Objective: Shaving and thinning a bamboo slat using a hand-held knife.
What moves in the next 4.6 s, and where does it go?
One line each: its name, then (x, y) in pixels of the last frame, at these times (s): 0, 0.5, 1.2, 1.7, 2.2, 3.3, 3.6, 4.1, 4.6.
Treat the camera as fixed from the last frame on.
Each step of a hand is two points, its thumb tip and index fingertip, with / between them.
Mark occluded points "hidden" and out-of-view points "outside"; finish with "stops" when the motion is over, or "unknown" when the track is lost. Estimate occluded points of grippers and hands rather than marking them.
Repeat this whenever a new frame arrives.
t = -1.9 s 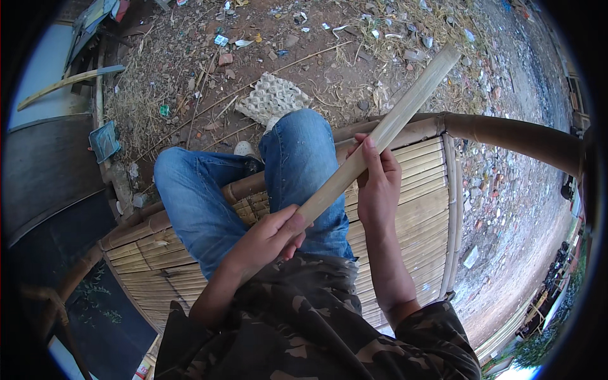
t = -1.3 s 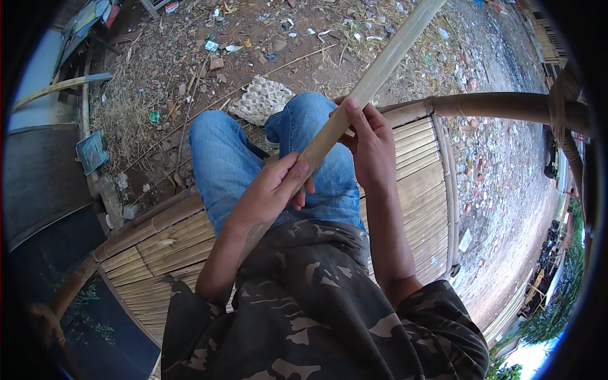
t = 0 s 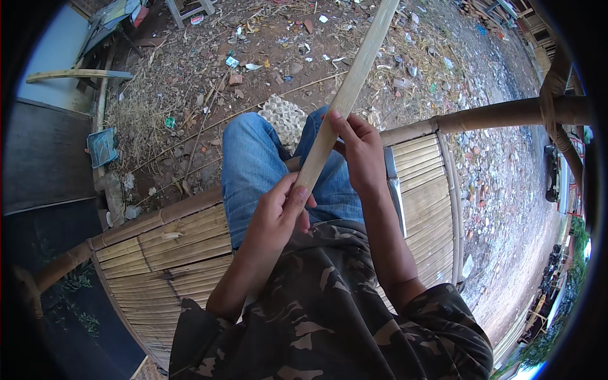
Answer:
long bamboo slat: (325, 141) (328, 137) (330, 134) (342, 135) (335, 131) (322, 127) (321, 114) (310, 123) (306, 116)
broad-bladed metal knife: (395, 190) (395, 190) (393, 183) (404, 179) (343, 165) (338, 159) (341, 149) (327, 168) (329, 148)
left hand: (305, 186)/(313, 180) (305, 199)/(310, 189) (298, 178)/(314, 204) (304, 175)/(318, 204) (298, 181)/(313, 211) (292, 182)/(302, 209) (283, 180)/(299, 208) (274, 177)/(294, 209) (270, 176)/(288, 207)
right hand: (329, 117)/(319, 124) (331, 129)/(320, 134) (387, 188)/(401, 176) (387, 180)/(397, 174) (339, 174)/(347, 159) (334, 169)/(341, 158) (332, 165)/(340, 155) (329, 167)/(336, 156) (324, 168)/(330, 157)

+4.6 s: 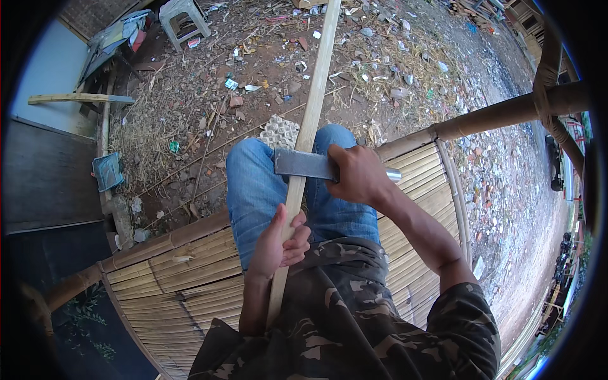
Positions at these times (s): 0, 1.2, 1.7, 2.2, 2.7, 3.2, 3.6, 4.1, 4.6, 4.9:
long bamboo slat: (306, 141) hidden (313, 134) (285, 148) (318, 142) (330, 149) (334, 137) (332, 154) (329, 159) (335, 140)
broad-bladed metal knife: (331, 168) (326, 183) (337, 162) (370, 158) (360, 153) (370, 151) (355, 172) (367, 153) (357, 158) (350, 172)
right hand: (327, 188)/(332, 177) (328, 180)/(336, 170) (333, 184)/(340, 170) (356, 149)/(352, 146) (351, 143)/(349, 158) (346, 154)/(354, 164) (340, 168)/(349, 175) (347, 155)/(354, 165) (336, 169)/(348, 177) (339, 165)/(353, 173)

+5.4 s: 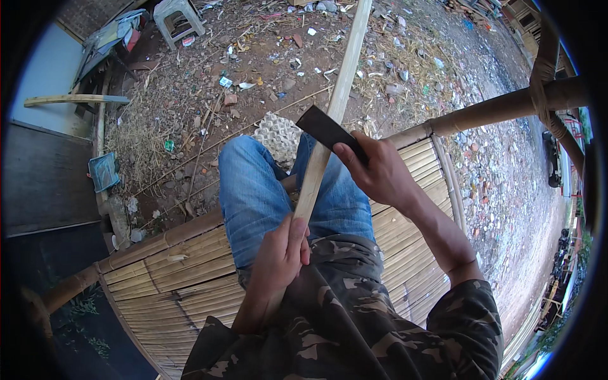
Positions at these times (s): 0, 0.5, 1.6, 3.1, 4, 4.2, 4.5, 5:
long bamboo slat: (321, 152) (310, 153) (322, 139) (341, 157) (337, 161) (331, 162) (319, 195) (319, 197)
broad-bladed metal knife: (353, 152) (349, 153) (340, 169) (358, 184) (378, 180) (363, 172) (369, 176) (386, 212)
left hand: (300, 218)/(306, 235) (292, 211)/(304, 230) (297, 217)/(306, 236) (304, 224)/(316, 241) (308, 206)/(325, 192) (305, 205)/(323, 191) (302, 217)/(312, 223) (309, 198)/(295, 198)
right hand: (336, 153)/(350, 163) (329, 162)/(344, 169) (326, 165)/(343, 172) (356, 153)/(343, 153) (382, 164)/(364, 178) (359, 156)/(351, 175) (359, 164)/(362, 182) (384, 188)/(381, 202)

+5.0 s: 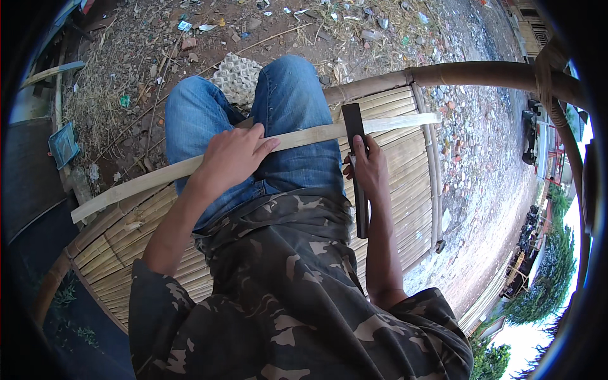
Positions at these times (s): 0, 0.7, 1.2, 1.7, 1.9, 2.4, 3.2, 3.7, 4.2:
long bamboo slat: (281, 142) (284, 142) (289, 143) (296, 140) (295, 140) (257, 148) (243, 152) (253, 148) (266, 144)
broad-bladed metal knife: (359, 161) (370, 164) (359, 161) (360, 160) (376, 151) (372, 156) (374, 153) (367, 157) (360, 152)
left hand: (269, 143)/(252, 144) (271, 154)/(259, 142) (271, 157)/(259, 145) (273, 155)/(260, 143) (273, 156)/(260, 143) (196, 178)/(186, 156) (153, 192)/(143, 178) (181, 185)/(174, 180) (181, 185)/(171, 172)
right hand: (359, 134)/(354, 150) (366, 134)/(360, 149) (357, 133)/(355, 150) (358, 133)/(357, 149) (370, 124)/(366, 141) (374, 128)/(368, 140) (376, 125)/(368, 138) (366, 129)/(363, 133) (362, 125)/(352, 129)

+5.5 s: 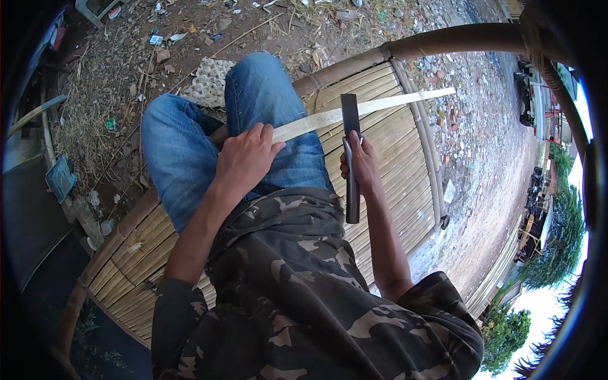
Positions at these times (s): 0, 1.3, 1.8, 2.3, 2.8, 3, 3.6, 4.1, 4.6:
long bamboo slat: (318, 121) (318, 121) (318, 120) (318, 120) (317, 121) (316, 122) (313, 124) (314, 125) (307, 131)
broad-bladed metal knife: (352, 152) (325, 156) (343, 143) (347, 139) (344, 140) (331, 147) (336, 147) (339, 151) (363, 152)
left hand: (282, 146)/(266, 136) (284, 146)/(266, 143) (282, 146)/(265, 143) (285, 147)/(267, 145) (285, 148)/(269, 141) (286, 148)/(268, 145) (286, 148)/(270, 142) (288, 148)/(269, 144) (234, 163)/(222, 153)
right hand: (350, 132)/(344, 146) (326, 135)/(327, 147) (335, 129)/(341, 139) (335, 128)/(337, 139) (337, 122)/(341, 136) (330, 132)/(334, 143) (331, 132)/(332, 147) (334, 136)/(337, 147) (360, 138)/(356, 145)

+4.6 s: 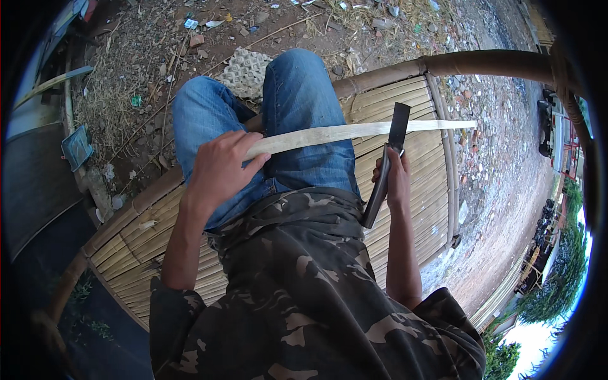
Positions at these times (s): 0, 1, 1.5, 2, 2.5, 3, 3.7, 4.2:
long bamboo slat: (342, 132) (361, 128) (314, 133) (259, 131) (257, 134) (258, 133) (285, 128) (286, 129)
broad-bladed metal knife: (389, 160) (375, 161) (415, 163) (405, 131) (401, 124) (397, 126) (406, 137) (423, 154)
left hand: (266, 154)/(255, 142) (350, 138)/(349, 123) (210, 117)/(198, 128) (127, 145)/(124, 155) (241, 164)/(220, 129) (229, 167)/(213, 132) (261, 140)/(254, 113) (235, 139)/(230, 117)
right hand: (388, 146)/(383, 152) (369, 152)/(372, 158) (414, 151)/(412, 154) (394, 124)/(401, 120) (388, 119)/(394, 119) (382, 118)/(390, 121) (396, 126)/(409, 119) (420, 139)/(420, 145)

